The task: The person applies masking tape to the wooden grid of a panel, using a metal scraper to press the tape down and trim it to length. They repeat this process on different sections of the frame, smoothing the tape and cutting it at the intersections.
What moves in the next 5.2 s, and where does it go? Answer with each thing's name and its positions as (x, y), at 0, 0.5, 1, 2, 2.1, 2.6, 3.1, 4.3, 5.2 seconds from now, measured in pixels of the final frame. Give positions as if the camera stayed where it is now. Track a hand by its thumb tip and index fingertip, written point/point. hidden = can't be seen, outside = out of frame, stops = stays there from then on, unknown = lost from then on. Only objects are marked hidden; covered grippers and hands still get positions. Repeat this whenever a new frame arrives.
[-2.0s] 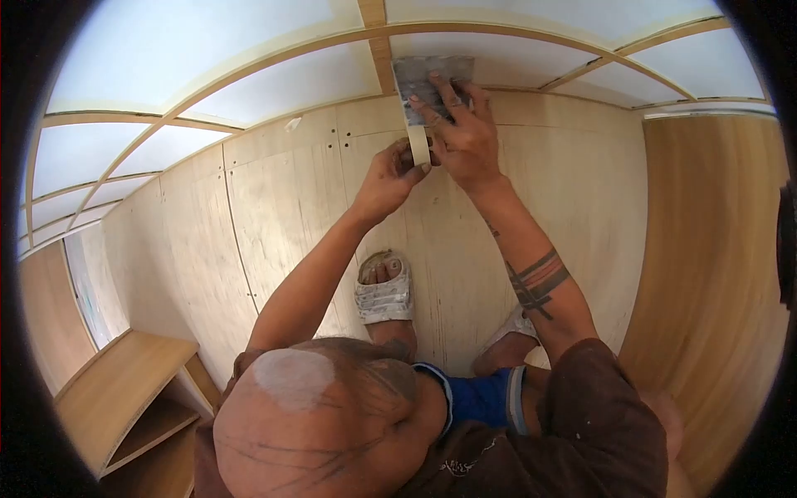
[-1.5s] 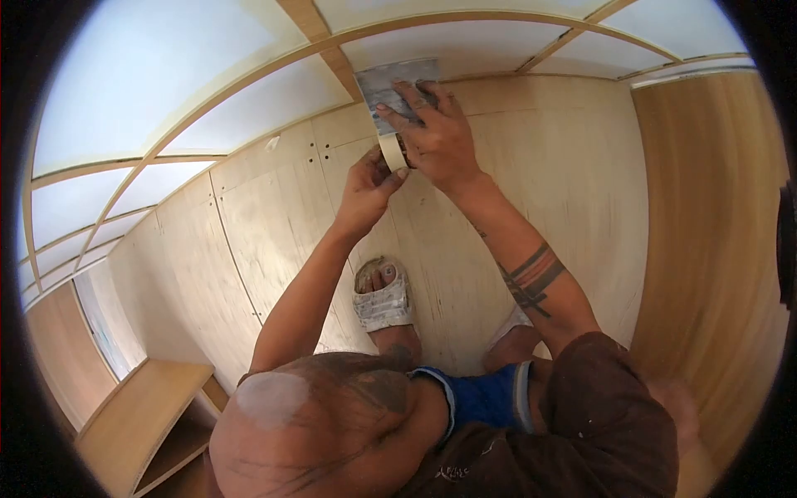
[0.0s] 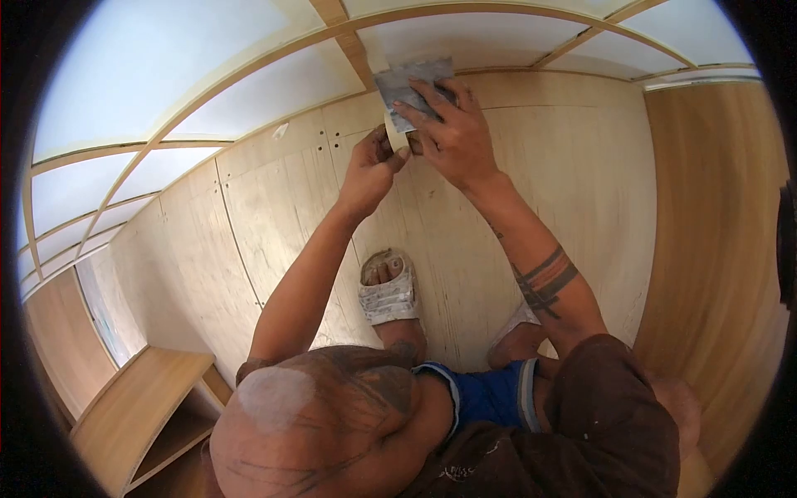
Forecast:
masking tape roll: (397, 136) (396, 127) (395, 124) (399, 121) (399, 120) (406, 129) (403, 126) (416, 165) (411, 149)
metal scraper blade: (412, 90) (413, 87) (412, 86) (398, 64) (396, 53) (409, 84) (408, 85) (410, 89) (412, 97)
left hand: (411, 145)/(409, 125) (412, 135)/(413, 116) (409, 131)/(411, 114) (409, 127)/(410, 108) (408, 128)/(410, 108) (416, 135)/(412, 111) (408, 133)/(405, 121) (409, 134)/(411, 138) (416, 143)/(419, 136)
right hand: (418, 130)/(397, 104) (417, 124)/(397, 97) (416, 122)/(399, 95) (419, 80)/(400, 53) (423, 74)/(402, 45) (429, 105)/(406, 83) (427, 108)/(405, 85) (423, 111)/(408, 87) (431, 112)/(414, 96)

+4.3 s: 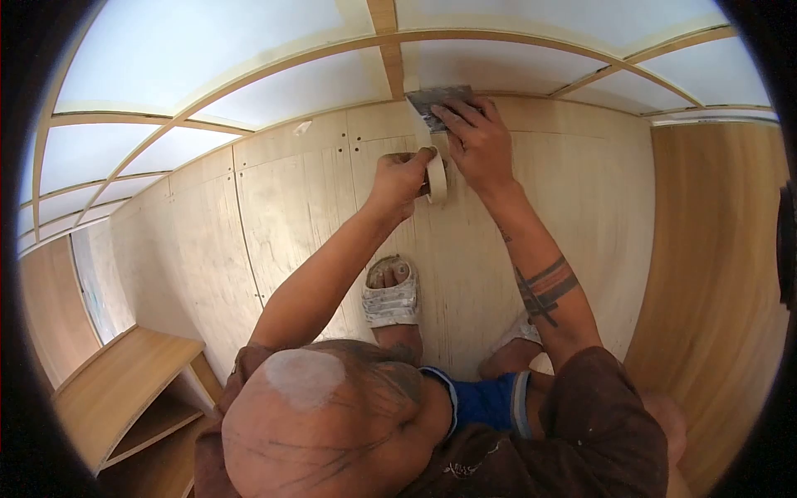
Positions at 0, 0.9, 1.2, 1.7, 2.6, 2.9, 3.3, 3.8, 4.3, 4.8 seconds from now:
masking tape roll: (433, 177) (432, 161) (430, 155) (426, 150) (426, 159) (427, 152) (425, 147) (426, 155) (431, 184) (427, 201)
metal scraper blade: (438, 105) (438, 113) (438, 112) (433, 105) (434, 114) (432, 107) (433, 109) (433, 102) (439, 120) (441, 131)
left hand: (431, 147)/(431, 151) (437, 156)/(440, 150) (431, 147)/(436, 142) (429, 144)/(435, 142) (427, 149)/(431, 152) (424, 135)/(430, 133) (420, 129)/(429, 127) (426, 142)/(430, 148) (433, 173)/(440, 173) (421, 196)/(427, 189)
right hand: (448, 127)/(438, 102) (453, 129)/(440, 111) (450, 128)/(440, 109) (445, 119)/(434, 102) (450, 131)/(439, 113) (444, 123)/(436, 103) (438, 128)/(433, 106) (449, 116)/(437, 101) (459, 132)/(446, 117) (459, 148)/(447, 131)

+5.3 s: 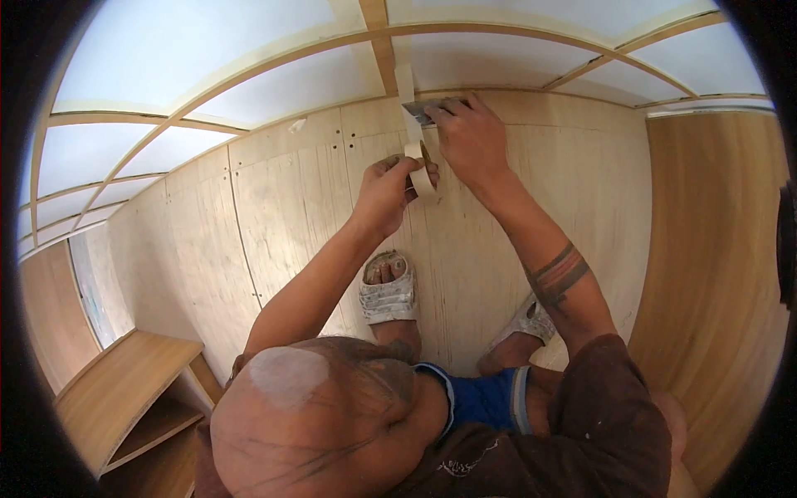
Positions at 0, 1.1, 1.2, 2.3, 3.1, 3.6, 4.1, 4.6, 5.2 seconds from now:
masking tape roll: (421, 171) (419, 154) (419, 154) (422, 160) (420, 152) stops
metal scraper blade: (427, 110) (421, 93) (422, 92) (424, 96) (421, 91) (418, 89) (422, 61) (419, 91) (419, 90)
left hand: (416, 156)/(425, 157) (414, 136)/(423, 136) (413, 136)/(423, 136) (416, 139)/(426, 141) (413, 131)/(423, 130) (414, 130)/(422, 129) (416, 128)/(425, 130) (434, 154)/(432, 144) (437, 160)/(434, 154)
right hand: (445, 123)/(433, 109) (440, 104)/(429, 93) (438, 103)/(428, 92) (447, 106)/(433, 95) (441, 100)/(433, 93) (439, 101)/(429, 90) (448, 75)/(438, 59) (444, 98)/(437, 89) (439, 97)/(431, 89)

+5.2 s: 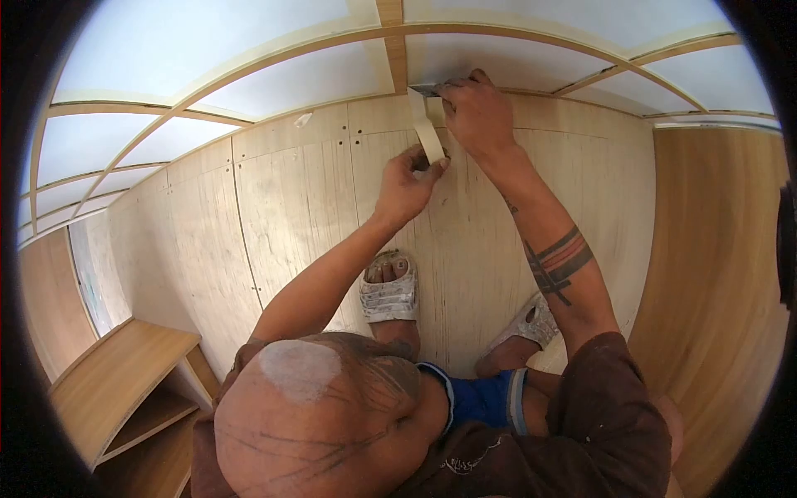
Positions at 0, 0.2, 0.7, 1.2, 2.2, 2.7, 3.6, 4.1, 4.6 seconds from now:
masking tape roll: (431, 148) (425, 141) (426, 139) (423, 137) (426, 139) (427, 136) (424, 132) (416, 133) (411, 134)
left hand: (445, 161)/(441, 154) (436, 140)/(436, 144) (428, 125)/(432, 130) (441, 145)/(438, 144) (444, 146)/(441, 143) (445, 143)/(444, 143) (438, 142)/(438, 143) (438, 146)/(426, 134) (434, 144)/(422, 134)

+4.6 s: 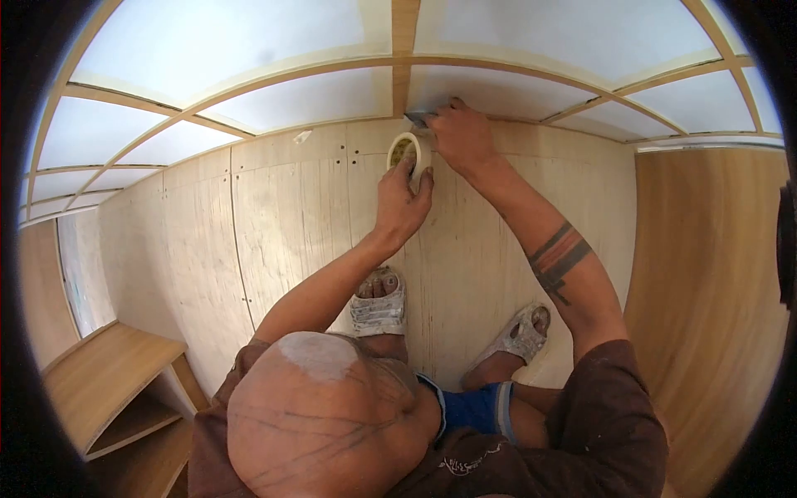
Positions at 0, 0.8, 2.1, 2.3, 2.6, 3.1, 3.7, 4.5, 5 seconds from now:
masking tape roll: (407, 157) (408, 161) (487, 258) (476, 252) (459, 245) (436, 195) (450, 189) (546, 189) (558, 192)
metal scraper blade: (421, 118) (437, 102) (422, 118) (442, 115) (525, 146) (546, 227) (493, 279) (601, 287) (583, 271)
left hand: (428, 167)/(417, 157) (430, 173)/(421, 163) (477, 290)/(484, 276) (471, 288)/(474, 271) (446, 283)/(453, 271) (412, 223)/(431, 217) (443, 229)/(448, 210) (430, 212)/(456, 197) (466, 196)/(467, 166)
right hand: (438, 126)/(435, 121) (447, 112)/(446, 99) (437, 127)/(439, 126) (459, 128)/(453, 122) (543, 145)/(543, 135) (546, 161)/(525, 176) (442, 218)/(440, 196) (545, 220)/(552, 210) (553, 214)/(550, 198)

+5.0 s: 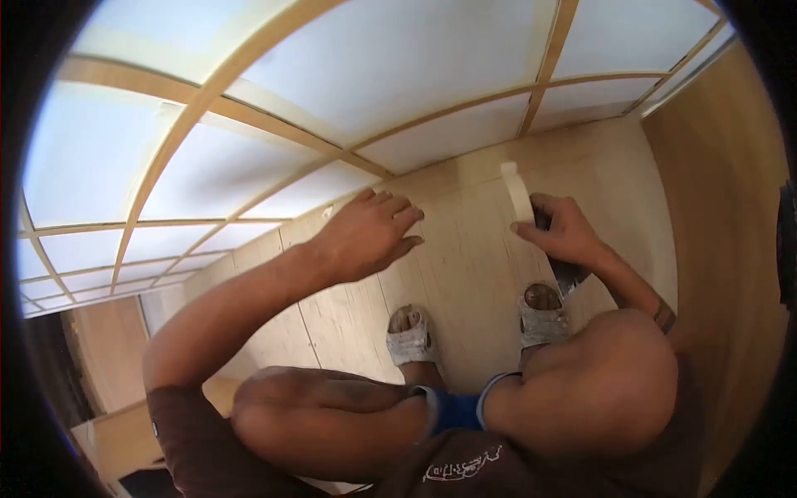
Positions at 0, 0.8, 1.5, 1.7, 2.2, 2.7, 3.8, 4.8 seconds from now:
masking tape roll: (521, 205) (528, 204) (532, 199) (534, 198) (535, 170) (542, 168) (541, 160) (536, 155)
metal scraper blade: (568, 275) (567, 263) (574, 256) (576, 254) (572, 229) (576, 233) (571, 226) (560, 222)
left hand: (415, 240)/(414, 215) (495, 166)/(510, 149) (508, 159)/(520, 143) (506, 155)/(515, 144) (519, 116)/(515, 116) (523, 109)/(520, 107) (531, 102)/(523, 102) (530, 101)/(523, 103)
right hand: (516, 229)/(518, 213) (527, 222)/(528, 204) (534, 216)/(536, 203) (535, 216)/(539, 204) (532, 184)/(535, 169) (540, 186)/(543, 173) (539, 175)/(541, 162) (529, 172)/(533, 160)

